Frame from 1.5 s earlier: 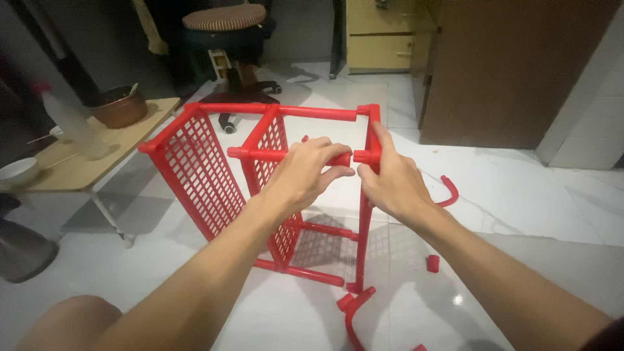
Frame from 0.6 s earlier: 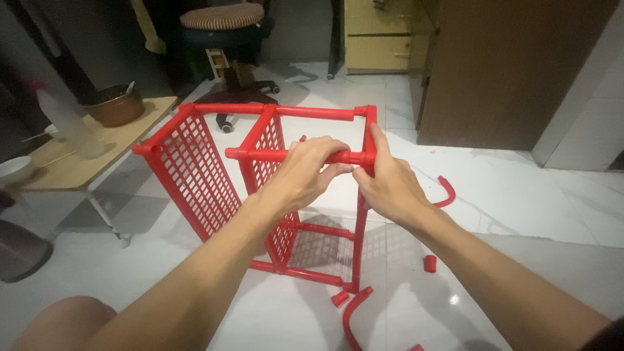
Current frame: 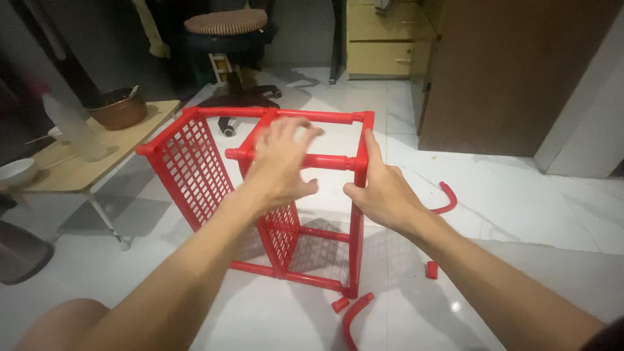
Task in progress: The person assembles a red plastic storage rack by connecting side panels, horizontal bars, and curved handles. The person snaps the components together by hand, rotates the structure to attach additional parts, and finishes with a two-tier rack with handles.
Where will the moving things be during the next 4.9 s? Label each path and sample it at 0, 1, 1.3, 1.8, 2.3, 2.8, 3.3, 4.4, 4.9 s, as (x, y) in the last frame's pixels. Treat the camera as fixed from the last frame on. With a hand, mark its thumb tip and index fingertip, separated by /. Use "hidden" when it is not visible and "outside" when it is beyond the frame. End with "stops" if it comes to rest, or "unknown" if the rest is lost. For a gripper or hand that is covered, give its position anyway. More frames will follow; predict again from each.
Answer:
red lattice shelf panel: (358, 213) (361, 209) (359, 210) (354, 210) (357, 212) (360, 210) (368, 217) (381, 220) (373, 221)
red straight plastic tube: (304, 160) (307, 160) (306, 160) (303, 162) (300, 162) (304, 154) (300, 122) (324, 122) (329, 137)
left hand: (312, 186)/(316, 133) (263, 168)/(252, 147) (270, 186)/(242, 133) (324, 175)/(320, 145) (343, 179)/(329, 159) (322, 182)/(313, 163) (277, 208)/(243, 196) (301, 111)/(306, 123) (301, 125)/(309, 139)
right hand: (353, 190)/(375, 130) (359, 185)/(381, 129) (354, 190)/(377, 143) (353, 195)/(375, 149) (345, 200)/(365, 158) (355, 194)/(370, 202) (354, 158)/(370, 169) (392, 156)/(397, 162) (384, 150)/(377, 129)

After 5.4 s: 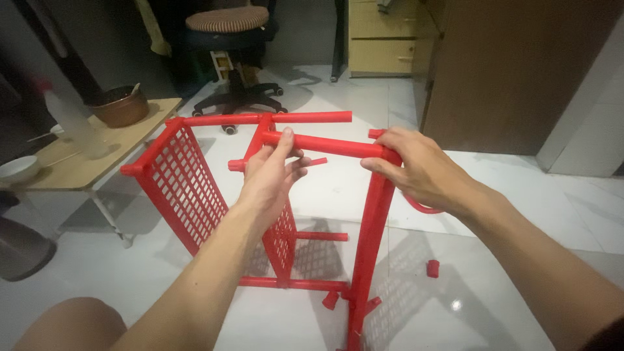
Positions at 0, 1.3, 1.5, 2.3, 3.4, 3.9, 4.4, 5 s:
red plastic rack frame: (275, 226) (275, 226) (275, 226) (261, 206) (296, 219) (295, 222) (294, 224) (293, 227)
red lattice shelf panel: (371, 229) (366, 232) (376, 231) (376, 210) (373, 222) stops
red straight plastic tube: (320, 144) (306, 151) (321, 158) (237, 152) (297, 168) (288, 163) (296, 162) (304, 168)
left hand: (286, 131)/(297, 145) (357, 165)/(353, 145) (359, 164)/(345, 156) (251, 159)/(225, 156) (314, 168)/(304, 153) (297, 170)/(296, 143) (310, 159)/(300, 146) (306, 177)/(291, 173)
right hand: (363, 165)/(379, 168) (364, 171)/(369, 160) (367, 168)/(365, 153) (375, 161)/(374, 156) (340, 176)/(334, 162) (328, 179)/(326, 166) (324, 174)/(328, 161) (323, 174)/(330, 163)

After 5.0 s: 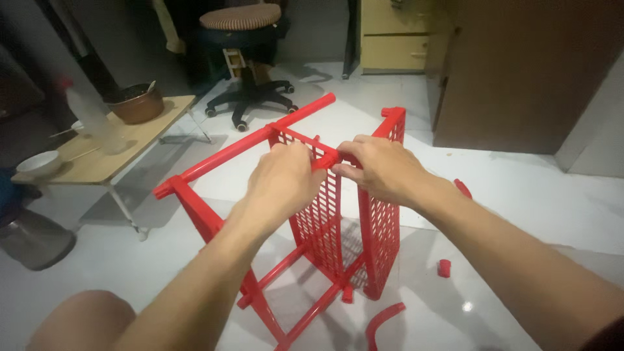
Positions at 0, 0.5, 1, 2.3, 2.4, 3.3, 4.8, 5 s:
red plastic rack frame: (304, 222) (317, 211) (328, 204) stops
red lattice shelf panel: (380, 214) (391, 207) (399, 201) (389, 200) (391, 199) (389, 205) stops
red straight plastic tube: (317, 164) (288, 169) (301, 163) (295, 164) (295, 163) (290, 164) stops
left hand: (317, 173)/(303, 169) (345, 156)/(333, 147) (349, 153)/(336, 152) (340, 146)/(333, 149) (343, 144)/(336, 144) (258, 189)/(242, 182) (258, 187)/(237, 171) (258, 189)/(240, 171)
right hand: (335, 170)/(341, 159) (351, 155)/(359, 150) (359, 148)/(369, 144) (353, 152)/(359, 145) (350, 150)/(359, 144) (343, 156)/(339, 135) (337, 156)/(338, 142) (341, 156)/(344, 143)

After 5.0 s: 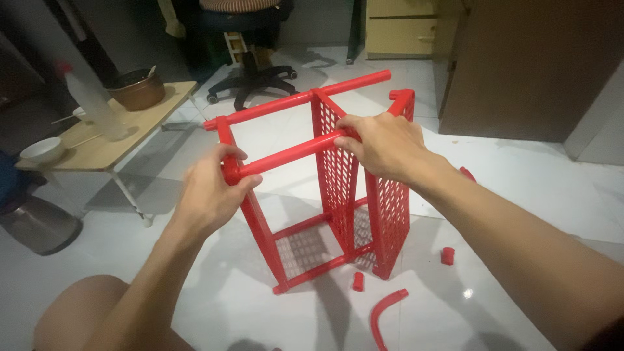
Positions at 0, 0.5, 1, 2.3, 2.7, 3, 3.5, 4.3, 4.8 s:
red plastic rack frame: (324, 191) (324, 192) (325, 191) (283, 210) (288, 215) (287, 218) (287, 217) (287, 215) (292, 216)
red lattice shelf panel: (389, 197) (388, 198) (387, 200) (422, 189) (426, 196) (411, 197) (412, 195) (399, 185) (403, 184)
red straight plastic tube: (288, 155) (286, 156) (287, 155) (200, 164) (201, 165) (193, 166) (189, 172) (188, 190) (191, 199)
left hand: (255, 178)/(238, 160) (254, 183)/(231, 147) (276, 172)/(239, 143) (285, 155)/(268, 124) (336, 145)/(325, 116) (362, 132)/(357, 101) (365, 122)/(358, 114) (370, 113)/(368, 101) (373, 111)/(370, 100)
right hand: (340, 145)/(344, 131) (336, 145)/(341, 131) (330, 150)/(339, 134) (420, 141)/(428, 123) (417, 137)/(428, 140) (404, 145)/(410, 106) (405, 147)/(403, 115) (402, 147)/(394, 105) (402, 152)/(401, 99)

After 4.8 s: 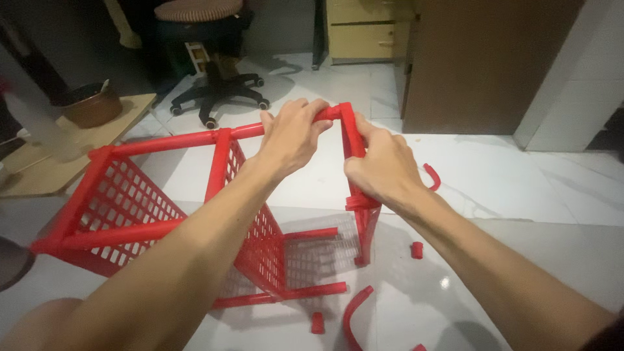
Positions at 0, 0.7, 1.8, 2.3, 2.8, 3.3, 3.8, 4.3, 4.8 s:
red plastic rack frame: (249, 239) (252, 243) (230, 213) (238, 208) (235, 204) (215, 215) (239, 200) (268, 261) (268, 267)
red lattice shelf panel: (363, 197) (362, 200) (351, 190) (352, 190) (346, 166) (328, 145) (337, 171) (351, 233) (354, 250)
red straight plastic tube: (125, 234) (127, 226) (133, 203) (147, 195) (132, 207) (93, 247) (121, 158) (227, 172) (233, 184)
left hand: (329, 120)/(326, 109) (331, 127)/(330, 116) (287, 292)/(286, 271) (306, 297)/(301, 274) (309, 292)/(303, 268) (279, 287)/(289, 254) (272, 271)/(279, 259) (260, 260)/(272, 250) (252, 253)/(258, 253)
right hand: (358, 164)/(356, 108) (358, 169)/(352, 118) (369, 184)/(357, 182) (351, 211)/(359, 210) (356, 182)/(361, 194) (344, 156)/(347, 150) (330, 163)/(336, 150) (330, 230)/(346, 194) (357, 250)/(367, 240)

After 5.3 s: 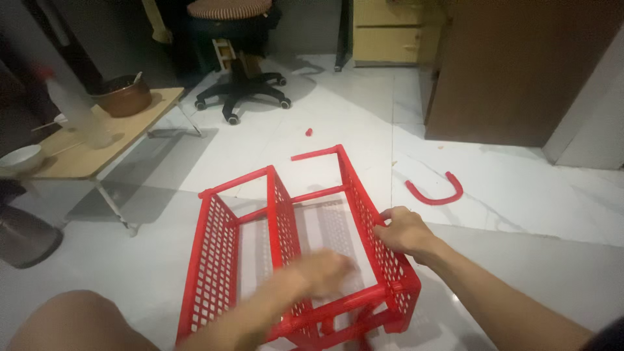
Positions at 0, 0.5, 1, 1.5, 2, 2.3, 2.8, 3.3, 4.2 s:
red plastic rack frame: (281, 244) (282, 247) (281, 242) (282, 238) (280, 238) (280, 239) (282, 239) (282, 235) (245, 214)
red lattice shelf panel: (375, 234) (372, 226) (371, 224) (374, 225) (374, 226) (376, 228) (377, 228) (374, 223) (361, 197)
red straight plastic tube: (239, 181) (238, 180) (242, 177) (246, 176) (250, 177) (250, 176) (251, 177) (253, 177) hidden
left hand: (338, 293)/(353, 272) (400, 287)/(386, 286) (394, 261)/(385, 257) (395, 259)/(375, 257) (391, 255)/(379, 254) (396, 258)/(381, 252) (399, 266)/(381, 259) (406, 252)/(384, 243) (356, 196)/(343, 164)
right hand: (378, 231)/(385, 220) (374, 219)/(381, 208) (373, 216)/(383, 205) (375, 209)/(385, 204) (372, 208)/(377, 204) (380, 214)/(386, 210) (380, 216)/(385, 210) (376, 200)/(367, 202) (363, 218)/(348, 229)

